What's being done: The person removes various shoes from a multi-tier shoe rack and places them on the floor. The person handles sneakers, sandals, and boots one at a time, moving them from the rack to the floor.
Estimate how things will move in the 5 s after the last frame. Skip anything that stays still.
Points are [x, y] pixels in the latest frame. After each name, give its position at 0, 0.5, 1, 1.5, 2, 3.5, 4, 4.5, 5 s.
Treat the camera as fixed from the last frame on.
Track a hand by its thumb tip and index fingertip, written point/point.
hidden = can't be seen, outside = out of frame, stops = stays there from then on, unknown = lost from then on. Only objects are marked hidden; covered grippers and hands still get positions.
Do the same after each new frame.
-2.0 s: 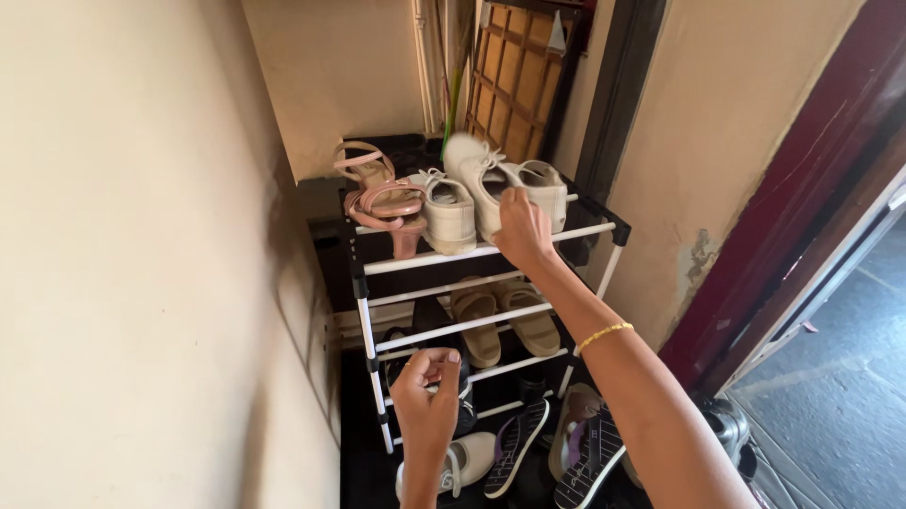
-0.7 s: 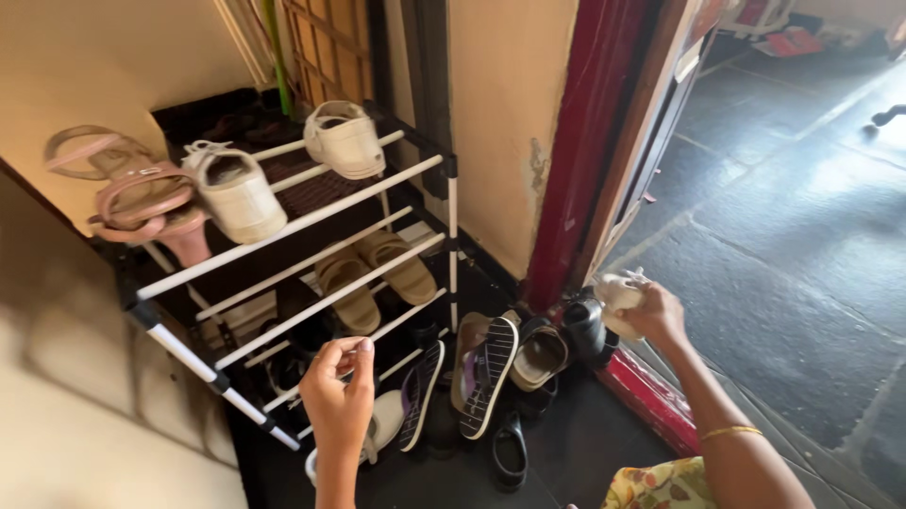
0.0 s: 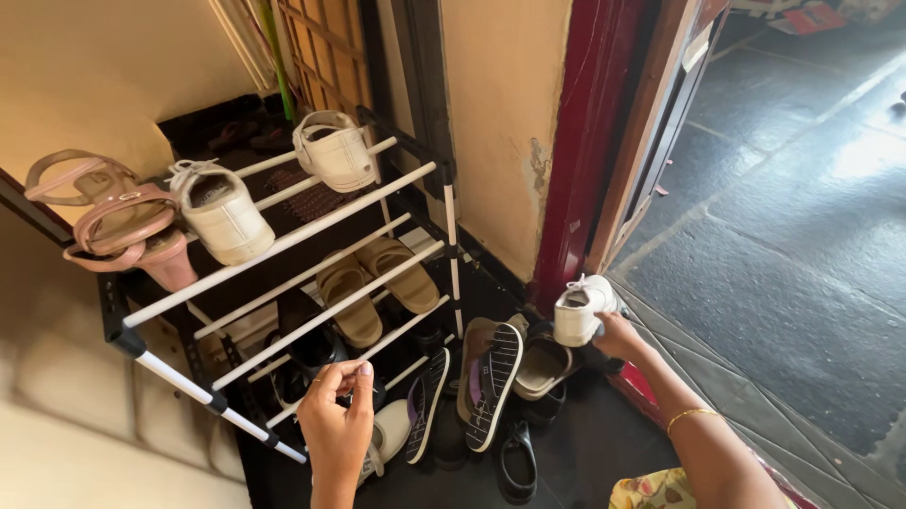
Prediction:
white lace-up sneaker: [582, 310] [587, 307] [582, 332] stops
white strap shoe: [334, 150] [334, 150] [334, 150] [311, 153] [321, 118] [584, 301] [575, 298] stops
left hand: [366, 364]/[367, 368] [365, 364]/[367, 367] [345, 362]/[350, 365] [303, 361]/[311, 364] [289, 367]/[298, 370] [372, 360]/[373, 364] [370, 359]/[371, 361] [341, 363]/[345, 367] [300, 373]/[308, 378]
right hand: [588, 337]/[588, 304] [565, 343]/[562, 322] [470, 299]/[466, 271] [360, 182]/[329, 119] [368, 189]/[372, 153] [582, 321]/[591, 282] [574, 320]/[585, 278] [523, 344]/[518, 316] [326, 310]/[312, 262]

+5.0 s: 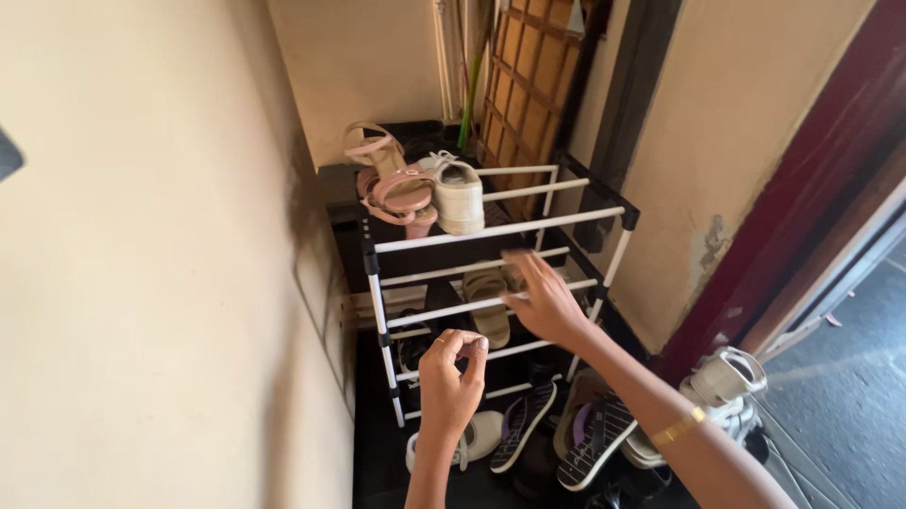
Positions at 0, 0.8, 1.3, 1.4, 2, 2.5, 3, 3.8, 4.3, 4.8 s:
white lace-up sneaker: [456, 194] [463, 182] [606, 274] [648, 296] [764, 374] [770, 372] [767, 447] outside stops
left hand: [484, 338]/[485, 346] [469, 344]/[472, 347] [482, 347]/[481, 352] [486, 347]/[486, 351] [512, 357]/[510, 362] [519, 363]/[517, 367] [524, 368]/[519, 371] [526, 365]/[522, 366] [510, 357]/[504, 360] [469, 358]/[467, 359]
right hand: [504, 299]/[506, 256] [472, 236]/[493, 209] [620, 342]/[645, 315] [656, 363]/[685, 334] [752, 393]/[792, 376] [753, 399]/[788, 385] [750, 448]/[777, 452] [699, 453]/[705, 440] [629, 409]/[628, 392] [465, 276]/[481, 227]

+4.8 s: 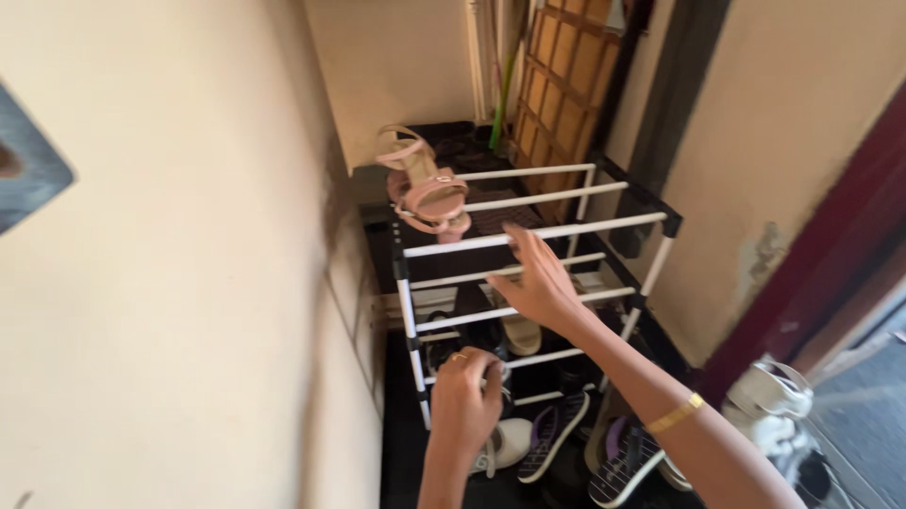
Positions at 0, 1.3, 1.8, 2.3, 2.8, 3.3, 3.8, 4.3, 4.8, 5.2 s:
pair of pink heeled sandals: [425, 188] [626, 251] [731, 367] [700, 371] [665, 379] [670, 390] stops
black leather shoe: [478, 321] [478, 321] [478, 321] [478, 321] [478, 321] [478, 321] [478, 321] [479, 332] [539, 385] [693, 383]
left hand: [497, 365]/[495, 365] [507, 363]/[504, 366] [533, 370]/[528, 372] [530, 371]/[525, 374] [519, 367]/[513, 373] [475, 348]/[470, 357] [444, 342]/[442, 349] [439, 343]/[437, 349] [462, 339]/[458, 344] [497, 345]/[491, 350]
right hand: [493, 280]/[511, 229] [703, 285]/[705, 271] [777, 381]/[797, 365] [707, 407]/[714, 382] [682, 455]/[683, 445] [624, 457]/[621, 436] [517, 401]/[517, 366] [489, 387]/[488, 359] [569, 427]/[569, 398] [706, 414]/[724, 391]

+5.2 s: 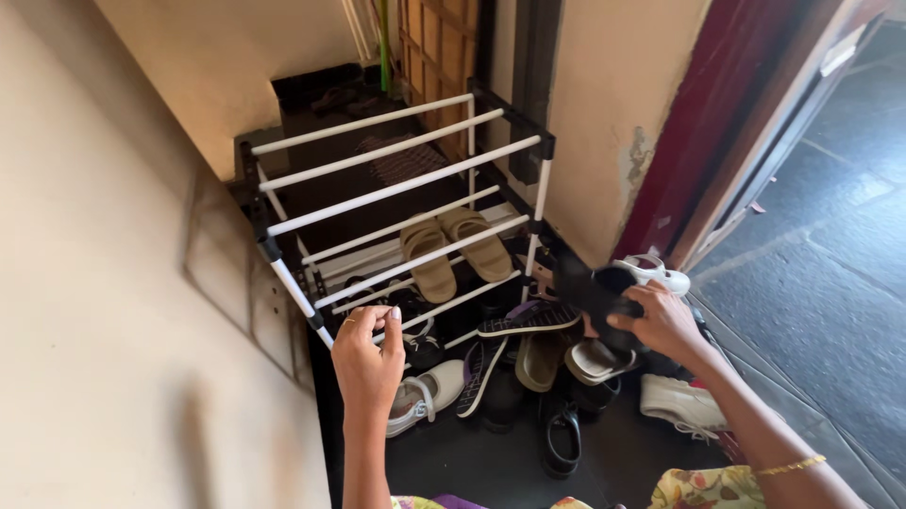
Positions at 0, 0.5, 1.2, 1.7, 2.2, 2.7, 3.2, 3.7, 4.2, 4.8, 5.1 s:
black leather shoe: [597, 298] [550, 297] stops
beige slide sandal: [428, 259] [428, 259] [428, 259] [428, 259] [423, 260] [458, 298] [603, 283] [609, 280] [584, 273] stops
left hand: [394, 311]/[389, 317] [398, 319]/[392, 325] [379, 323]/[376, 328] [348, 324]/[345, 324] [379, 330]/[376, 335] [378, 324]/[373, 328] [412, 316]/[409, 321] [417, 322]/[413, 326] [415, 322]/[411, 327] [396, 317]/[392, 322] [393, 318]/[388, 327]
right hand: [614, 323]/[628, 297] [600, 362]/[596, 333] [524, 343]/[522, 331] [454, 310]/[461, 293] [443, 290]/[446, 301] [507, 305]/[509, 315] [638, 301]/[633, 311] [632, 308]/[649, 301] [600, 332]/[604, 326] [511, 300]/[523, 293] [504, 271]/[523, 264]

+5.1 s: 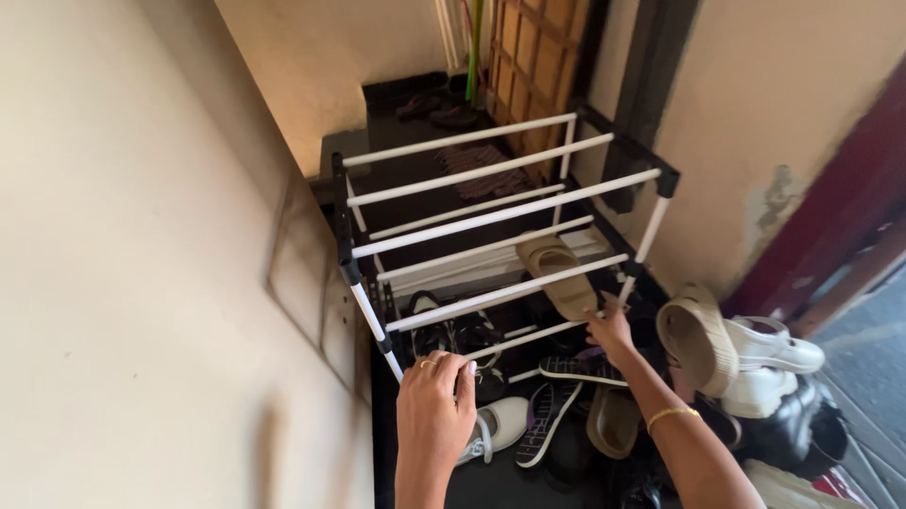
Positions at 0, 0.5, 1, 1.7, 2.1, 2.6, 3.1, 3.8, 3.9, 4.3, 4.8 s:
beige slide sandal: [558, 276] [560, 281] [586, 340] [781, 331] [776, 317] [774, 331] [777, 354] [754, 351] [760, 374] stops
left hand: [471, 363]/[464, 371] [464, 369]/[457, 379] [475, 370]/[469, 375] [519, 363]/[510, 374] [519, 364]/[510, 375] [532, 364]/[524, 369] [525, 374]/[517, 380] [439, 409]/[433, 419] [431, 412]/[425, 420] [425, 426]/[418, 436] [504, 432]/[492, 442]
right hand: [583, 307]/[605, 301] [570, 304]/[574, 304] [619, 347]/[615, 357] [794, 351]/[777, 352] [795, 343]/[793, 343] [780, 369]/[783, 371] [717, 429]/[765, 420] [713, 403]/[725, 370] [697, 392]/[702, 365] [695, 374]/[696, 369] [828, 412]/[830, 397]

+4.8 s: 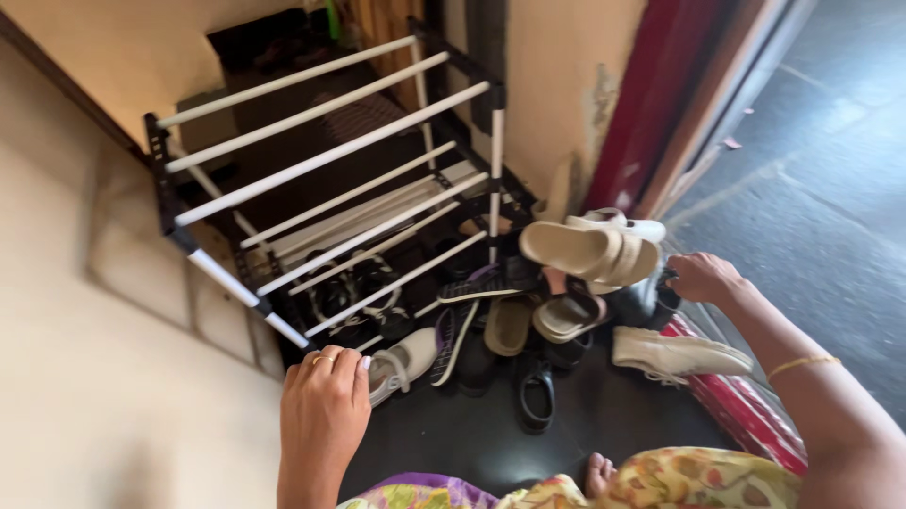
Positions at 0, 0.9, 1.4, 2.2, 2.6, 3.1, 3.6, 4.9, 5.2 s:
grey-soled flat sandal: [568, 318] [568, 318] [568, 318] [580, 324] [647, 301] [644, 309] [624, 325] stops
black and white sneaker: [378, 290] [378, 290] [378, 290] [378, 290] [378, 290] [378, 290] [378, 290] [390, 293] [440, 343]
left hand: [364, 359]/[355, 371] [437, 378]/[427, 388] [404, 353]/[397, 360] [462, 337]/[458, 342] [462, 333]/[458, 339] [471, 324]/[469, 330] [456, 306]/[455, 313] [345, 321]/[353, 321] [363, 319]/[373, 322]
right hand: [670, 285]/[672, 274] [675, 420]/[676, 423] [561, 333]/[560, 339] [584, 315]/[591, 320] [691, 278]/[669, 282] [689, 305]/[661, 314] [574, 323]/[579, 312] [411, 337]/[409, 320] [472, 363]/[467, 336]

